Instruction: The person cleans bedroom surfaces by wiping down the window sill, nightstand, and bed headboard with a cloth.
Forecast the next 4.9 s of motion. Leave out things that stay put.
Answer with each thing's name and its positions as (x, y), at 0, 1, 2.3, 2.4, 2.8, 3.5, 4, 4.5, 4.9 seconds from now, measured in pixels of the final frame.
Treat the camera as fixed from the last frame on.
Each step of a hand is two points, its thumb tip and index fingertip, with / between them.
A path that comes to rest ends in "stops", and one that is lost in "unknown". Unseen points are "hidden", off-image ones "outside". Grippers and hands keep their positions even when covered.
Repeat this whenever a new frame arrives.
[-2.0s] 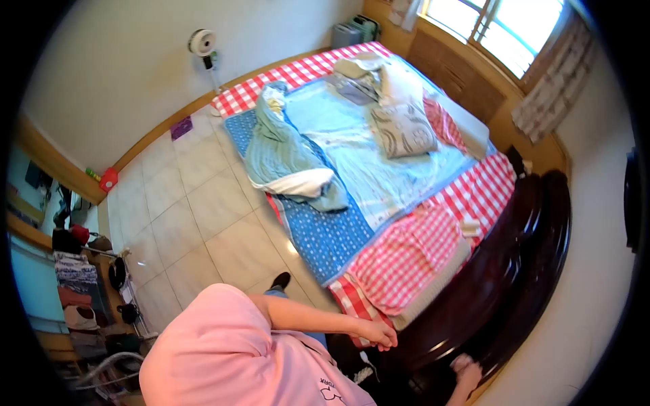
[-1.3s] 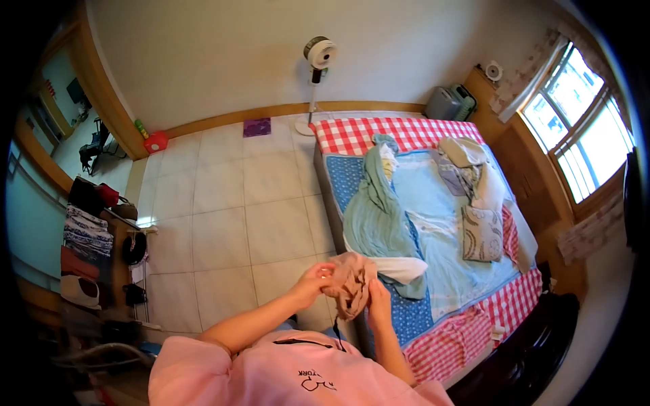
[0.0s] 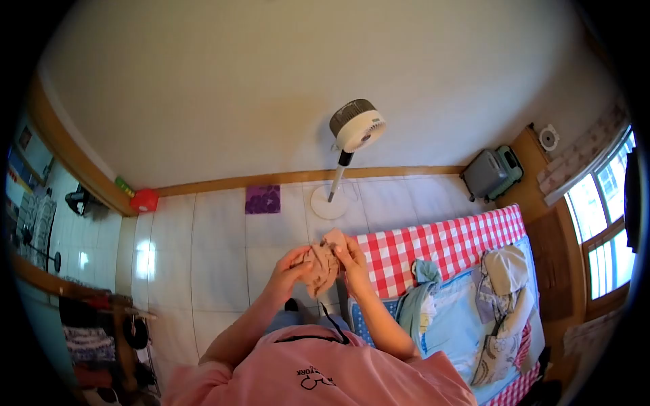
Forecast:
pink cleaning cloth: (322, 266) (374, 114) (495, 132) (506, 135) (542, 157) (575, 184) (573, 214) (577, 224) (581, 248)
left hand: (309, 265)/(312, 249) (369, 121)/(373, 102) (492, 130)/(493, 131) (503, 134)/(503, 136) (540, 152)/(541, 158) (573, 180)/(577, 182) (570, 212)/(573, 211) (572, 222)/(575, 222) (577, 247)/(580, 247)
right hand: (336, 248)/(335, 234) (385, 114)/(385, 110) (499, 127)/(499, 124) (510, 134)/(509, 133) (546, 160)/(544, 161) (578, 190)/(580, 192) (572, 215)/(575, 218) (575, 224)/(577, 226) (580, 249)/(582, 251)

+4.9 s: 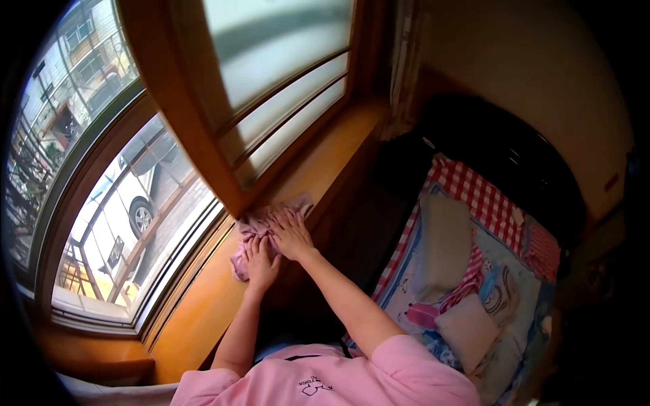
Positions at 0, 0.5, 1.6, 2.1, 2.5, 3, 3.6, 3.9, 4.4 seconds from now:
pink cleaning cloth: (264, 231) (309, 166) (345, 119) (365, 105) (369, 107) (370, 106) (362, 106) (376, 112) (378, 114)
left hand: (279, 258)/(265, 237) (320, 189)/(313, 173) (362, 121)/(354, 107) (375, 110)/(364, 104) (378, 117)/(368, 105) (381, 116)/(372, 104) (374, 116)/(364, 107) (382, 122)/(375, 112) (383, 116)/(372, 105)
right hand: (273, 235)/(269, 217) (319, 174)/(314, 161) (357, 123)/(348, 118) (377, 107)/(371, 102) (424, 202)/(426, 195) (449, 195)/(452, 192) (373, 109)/(364, 103) (382, 113)/(377, 109) (387, 116)/(376, 108)

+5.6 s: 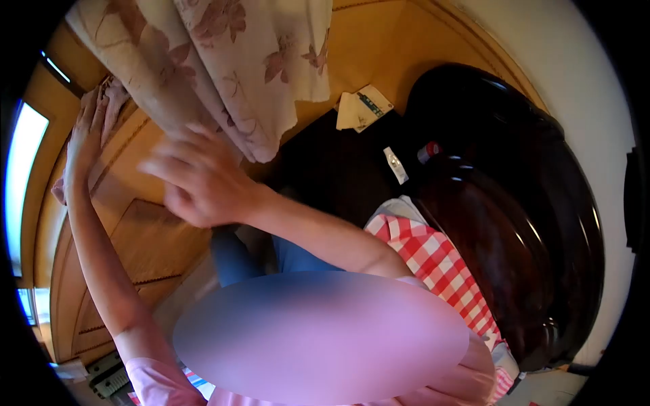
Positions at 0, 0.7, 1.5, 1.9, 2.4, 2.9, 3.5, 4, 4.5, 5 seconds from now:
pink cleaning cloth: (110, 104) (101, 142) (81, 179) (74, 199) (84, 155) (106, 135) stops
beige paper tissue: (348, 113) (349, 111) (236, 199) (83, 267) (108, 79) (113, 223) (181, 275) (160, 309) (142, 361) hidden
left hand: (106, 112)/(101, 90) (78, 151)/(75, 126) (85, 193)/(71, 160) (74, 212)/(57, 187) (112, 112)/(101, 86) (126, 249)/(125, 219) (167, 275)/(170, 259) (169, 312)/(166, 305) outside/(131, 397) (146, 398)/(151, 395)
right hand: (176, 182)/(149, 167) (347, 121)/(362, 116) (241, 183)/(239, 177) (72, 221)/(70, 223) (107, 58)/(104, 67) (121, 190)/(121, 197) (195, 245)/(188, 240) (173, 294)/(166, 277) (152, 385)/(155, 385) (155, 367)/(149, 368)

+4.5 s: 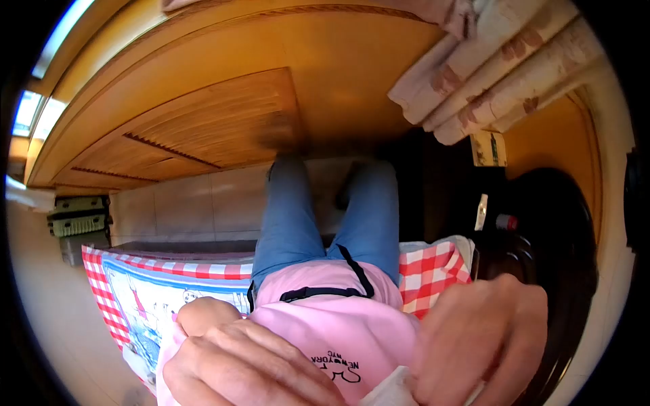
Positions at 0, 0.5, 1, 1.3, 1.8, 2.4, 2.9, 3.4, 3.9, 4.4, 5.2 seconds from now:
pink cleaning cloth: (437, 10) (437, 10) (437, 10) (437, 10) (437, 10) outside outside outside outside outside outside
beige paper tissue: (391, 390) hidden hidden hidden hidden hidden hidden outside hidden (348, 4) outside
left hand: outside outside (263, 343)/(273, 343) (261, 317)/(270, 322) (243, 195)/(252, 155) outside outside outside outside outside outside
right hand: outside (447, 393)/(398, 397) (447, 343)/(406, 354) (440, 319)/(401, 334) (472, 312)/(430, 330) (482, 278)/(439, 301) (516, 283)/(452, 332) unknown

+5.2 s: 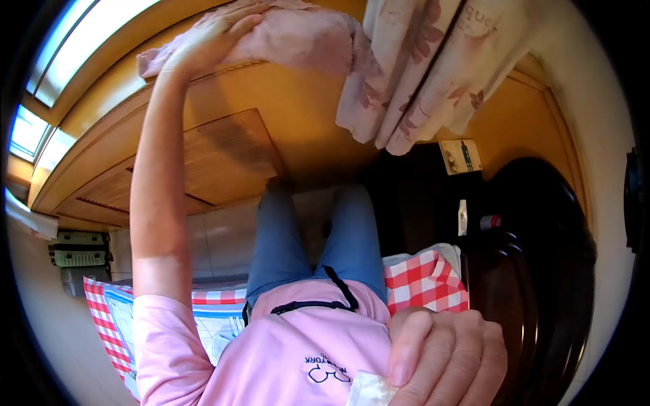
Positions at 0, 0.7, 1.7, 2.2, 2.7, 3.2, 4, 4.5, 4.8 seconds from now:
pink cleaning cloth: (274, 39) (298, 41) (166, 75) (316, 135) (432, 197) (432, 167) (438, 235) (451, 218) (471, 194)
beige paper tissue: (371, 390) (366, 195) (266, 4) stops
small white tube: (462, 217) (462, 217) (462, 217) (462, 217) (462, 217) (462, 217) (462, 217) (454, 189) (437, 186)
left hand: (253, 21)/(260, 4) (309, 43)/(319, 15) (152, 73)/(152, 56) (307, 146)/(310, 128) (402, 209)/(412, 190) (384, 219)/(391, 204) (455, 224)/(467, 222) (444, 192)/(448, 183) (429, 193)/(434, 179)
right hand: outside (390, 198)/(383, 184) (162, 71)/(163, 42) (338, 141)/(341, 105) (422, 202)/(435, 191) (408, 150)/(427, 144) (414, 237)/(430, 225) (430, 216)/(442, 203) (460, 184)/(472, 175)

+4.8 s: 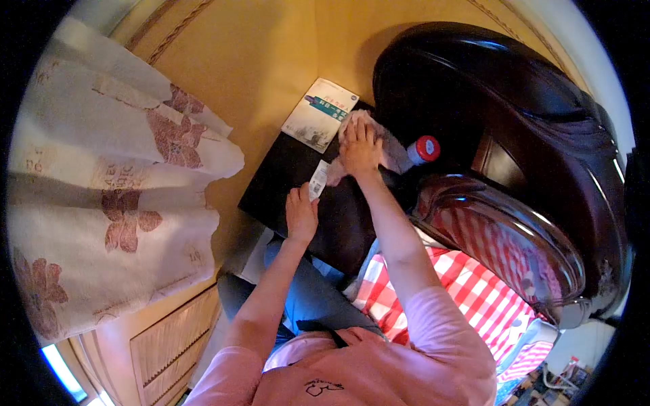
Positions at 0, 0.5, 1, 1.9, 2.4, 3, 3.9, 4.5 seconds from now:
pink cleaning cloth: (368, 144) (393, 176) (391, 187) (406, 157) (378, 216) (323, 306) (313, 321) (311, 341)
small jar with red lid: (424, 150) (424, 150) (424, 150) (339, 193) (334, 234) (314, 322) (318, 344) (294, 339)
left hand: (315, 200)/(305, 184) (317, 201)/(309, 184) (402, 166)/(401, 139) (355, 206)/(327, 177) (343, 253)/(322, 219) (334, 348)/(309, 309) (318, 372)/(277, 353) (308, 348)/(284, 331)
right hand: (344, 147)/(349, 122) (373, 184)/(392, 164) (359, 206)/(372, 184) (388, 150)/(408, 134) (397, 215)/(389, 191) (351, 305)/(336, 291) (355, 338)/(318, 318) (312, 351)/(315, 310)

